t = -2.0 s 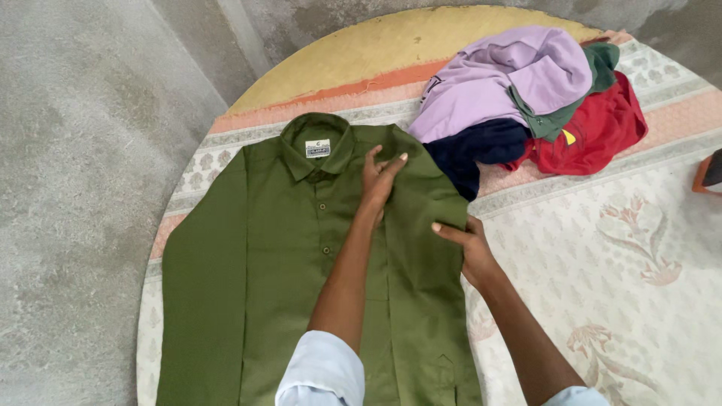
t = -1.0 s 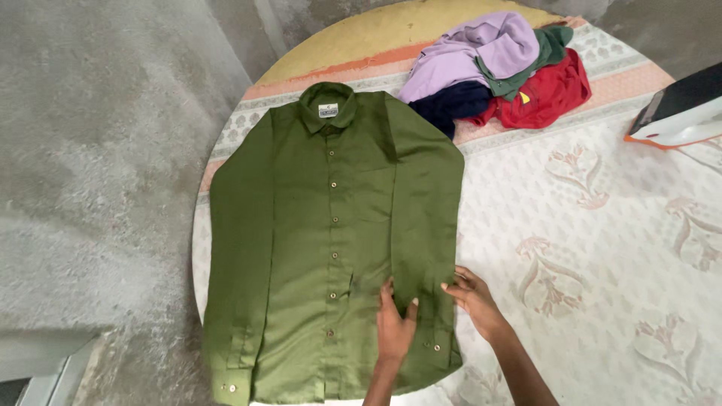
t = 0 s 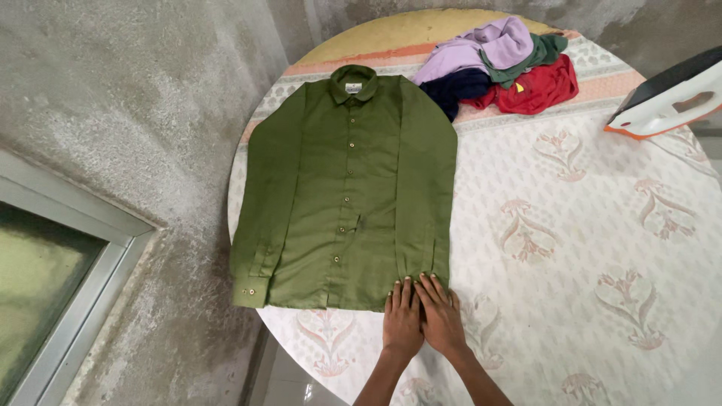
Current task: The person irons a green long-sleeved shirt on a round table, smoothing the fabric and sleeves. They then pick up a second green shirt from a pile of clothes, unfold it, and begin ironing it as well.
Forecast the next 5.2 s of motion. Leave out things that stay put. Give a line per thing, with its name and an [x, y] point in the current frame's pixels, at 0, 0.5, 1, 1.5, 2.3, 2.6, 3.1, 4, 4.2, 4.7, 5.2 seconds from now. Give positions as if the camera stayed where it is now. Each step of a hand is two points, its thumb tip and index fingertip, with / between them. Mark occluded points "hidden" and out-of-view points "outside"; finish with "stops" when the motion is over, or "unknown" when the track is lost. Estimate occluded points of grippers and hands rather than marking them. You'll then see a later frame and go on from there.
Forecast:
left hand: [419, 316]/[414, 285] [419, 335]/[415, 303] [415, 339]/[414, 303] [474, 356]/[468, 324] [507, 368]/[495, 326] [507, 366]/[506, 323] [540, 305]/[522, 271] [539, 275]/[512, 234] [530, 259]/[505, 222] [535, 228]/[503, 192] [514, 212]/[476, 176]
right hand: [424, 313]/[417, 279] [425, 336]/[425, 308] [426, 361]/[431, 334] [477, 355]/[478, 326] [507, 360]/[503, 323] [532, 364]/[522, 321] [547, 302]/[530, 270] [540, 278]/[520, 234] [543, 262]/[517, 221] [549, 212]/[520, 183] [526, 187]/[493, 158]

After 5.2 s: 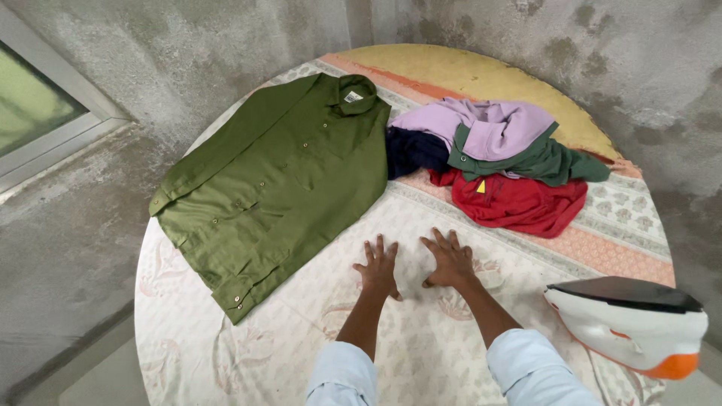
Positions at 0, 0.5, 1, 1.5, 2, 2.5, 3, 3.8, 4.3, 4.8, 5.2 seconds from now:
dark green button-up shirt: [532, 162] [532, 162] [538, 155] [534, 158] [462, 252] [447, 352] [418, 334] [418, 334] [379, 398] [394, 393] outside
lilac sweatshirt: [479, 126] [479, 126] [477, 120] [477, 124] [450, 183] [419, 268] [312, 337] [339, 359] [330, 374] [226, 325] [295, 376]
left hand: [399, 300]/[395, 242] [400, 301]/[395, 236] [400, 300]/[395, 236] [399, 301]/[395, 236] [408, 297]/[391, 248] [368, 351]/[367, 332] outside [267, 377]/[282, 355] [305, 378]/[319, 345] [259, 334]/[259, 313] outside
right hand: [427, 288]/[423, 239] [465, 173]/[469, 156] [490, 165]/[487, 145] [495, 159]/[501, 169] [362, 302]/[367, 305] outside outside/[394, 389] [340, 378]/[333, 345] [347, 352]/[364, 307] outside/[387, 391] [317, 369]/[303, 340]

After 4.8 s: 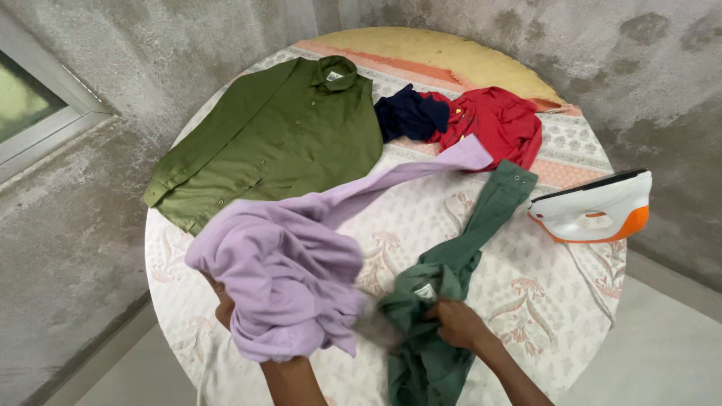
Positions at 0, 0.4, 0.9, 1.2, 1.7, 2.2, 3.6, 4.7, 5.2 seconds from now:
dark green button-up shirt: [434, 316] [452, 344] [452, 344] [436, 304] [429, 305] [428, 302] [427, 320] [375, 310] [404, 318]
lilac sweatshirt: [288, 271] [370, 287] [465, 95] [453, 125] [457, 129] [457, 131] [467, 136] stops
left hand: [322, 270]/[317, 254] [422, 294]/[440, 285] [422, 286]/[417, 269] [425, 292]/[416, 274] [416, 318]/[395, 290] [416, 318]/[397, 290] [395, 296]/[383, 286] [282, 283]/[293, 267] [370, 294]/[371, 265]
right hand: [444, 329]/[427, 318] [384, 283]/[366, 264] [488, 40]/[490, 18] [493, 114]/[489, 88] [403, 247]/[383, 221] [435, 205]/[435, 204] [430, 279]/[424, 255] [523, 244]/[526, 236] [489, 207]/[482, 188]

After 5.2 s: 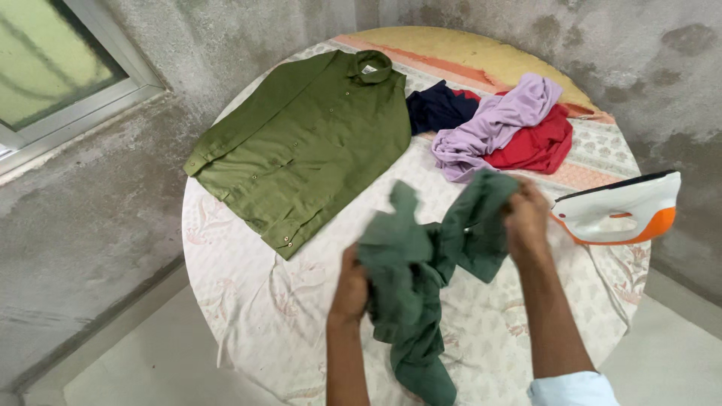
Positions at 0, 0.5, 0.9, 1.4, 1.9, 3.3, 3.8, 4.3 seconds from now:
dark green button-up shirt: [417, 276] [428, 301] [417, 312] [404, 285] [444, 275] [423, 291] [418, 277] [415, 201]
left hand: [388, 253]/[392, 229] [428, 241]/[388, 194] [365, 215]/[364, 214] [337, 226]/[332, 214] [424, 240]/[401, 214] [410, 254]/[415, 242] [337, 202]/[341, 208] [336, 155]/[297, 144]
right hand: [510, 192]/[505, 173] [425, 215]/[410, 210] [419, 292]/[428, 246] [473, 315]/[461, 288] [468, 224]/[445, 181] [444, 298]/[446, 251] [545, 228]/[539, 221] [518, 160]/[524, 148]

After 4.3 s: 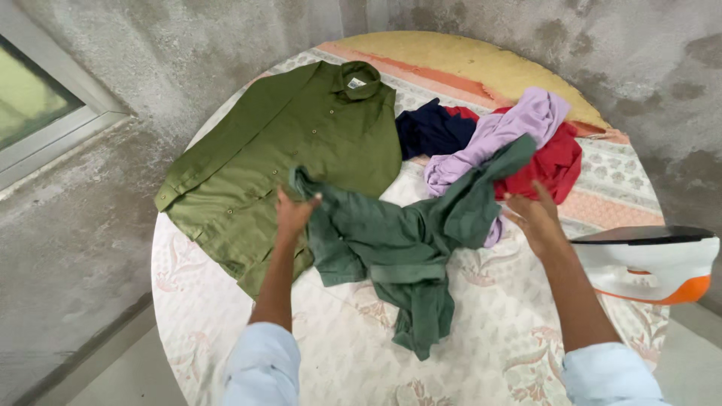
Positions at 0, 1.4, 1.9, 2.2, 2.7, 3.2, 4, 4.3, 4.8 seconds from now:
dark green button-up shirt: [406, 242] [407, 231] [412, 234] [401, 244] [404, 246] [400, 246] [400, 253] stops
lilac sweatshirt: [494, 138] [494, 138] [494, 138] [494, 138] [494, 138] [494, 138] [506, 142] [516, 121] [515, 127]
left hand: [319, 191]/[275, 179] [353, 248]/[330, 226] [410, 299]/[393, 276] [380, 306]/[375, 291] [384, 314]/[372, 300] [385, 310]/[373, 297] stops
right hand: [520, 197]/[527, 182] [448, 219]/[463, 190] [474, 220]/[482, 209] [520, 182]/[511, 182] [484, 215]/[496, 182] [436, 244]/[410, 229] [497, 157]/[487, 140] [511, 153]/[497, 138] [399, 247]/[376, 220]

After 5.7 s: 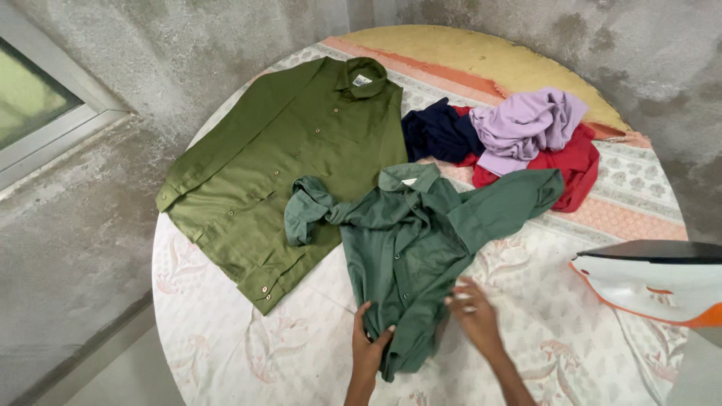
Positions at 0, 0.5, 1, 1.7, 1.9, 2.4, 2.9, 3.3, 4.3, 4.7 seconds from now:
dark green button-up shirt: [406, 257] [405, 261] [408, 278] [416, 319] [416, 319] [409, 295] [408, 291] [415, 248] [410, 251] [412, 254]
left hand: [391, 324]/[371, 302] [338, 308]/[323, 290] [354, 365]/[336, 353] outside/[324, 400] [327, 393]/[316, 375] [343, 231]/[334, 211] [359, 214]/[353, 204] [345, 152]/[343, 148] [336, 209]/[328, 196] [340, 223]/[330, 199]
right hand: [448, 299]/[454, 287] [495, 309]/[493, 293] [483, 368]/[495, 344] outside/[530, 401] [534, 393]/[534, 375] [469, 202]/[460, 191] [430, 201]/[432, 189] [465, 138]/[474, 127] [574, 155]/[582, 133] [490, 189]/[493, 178]

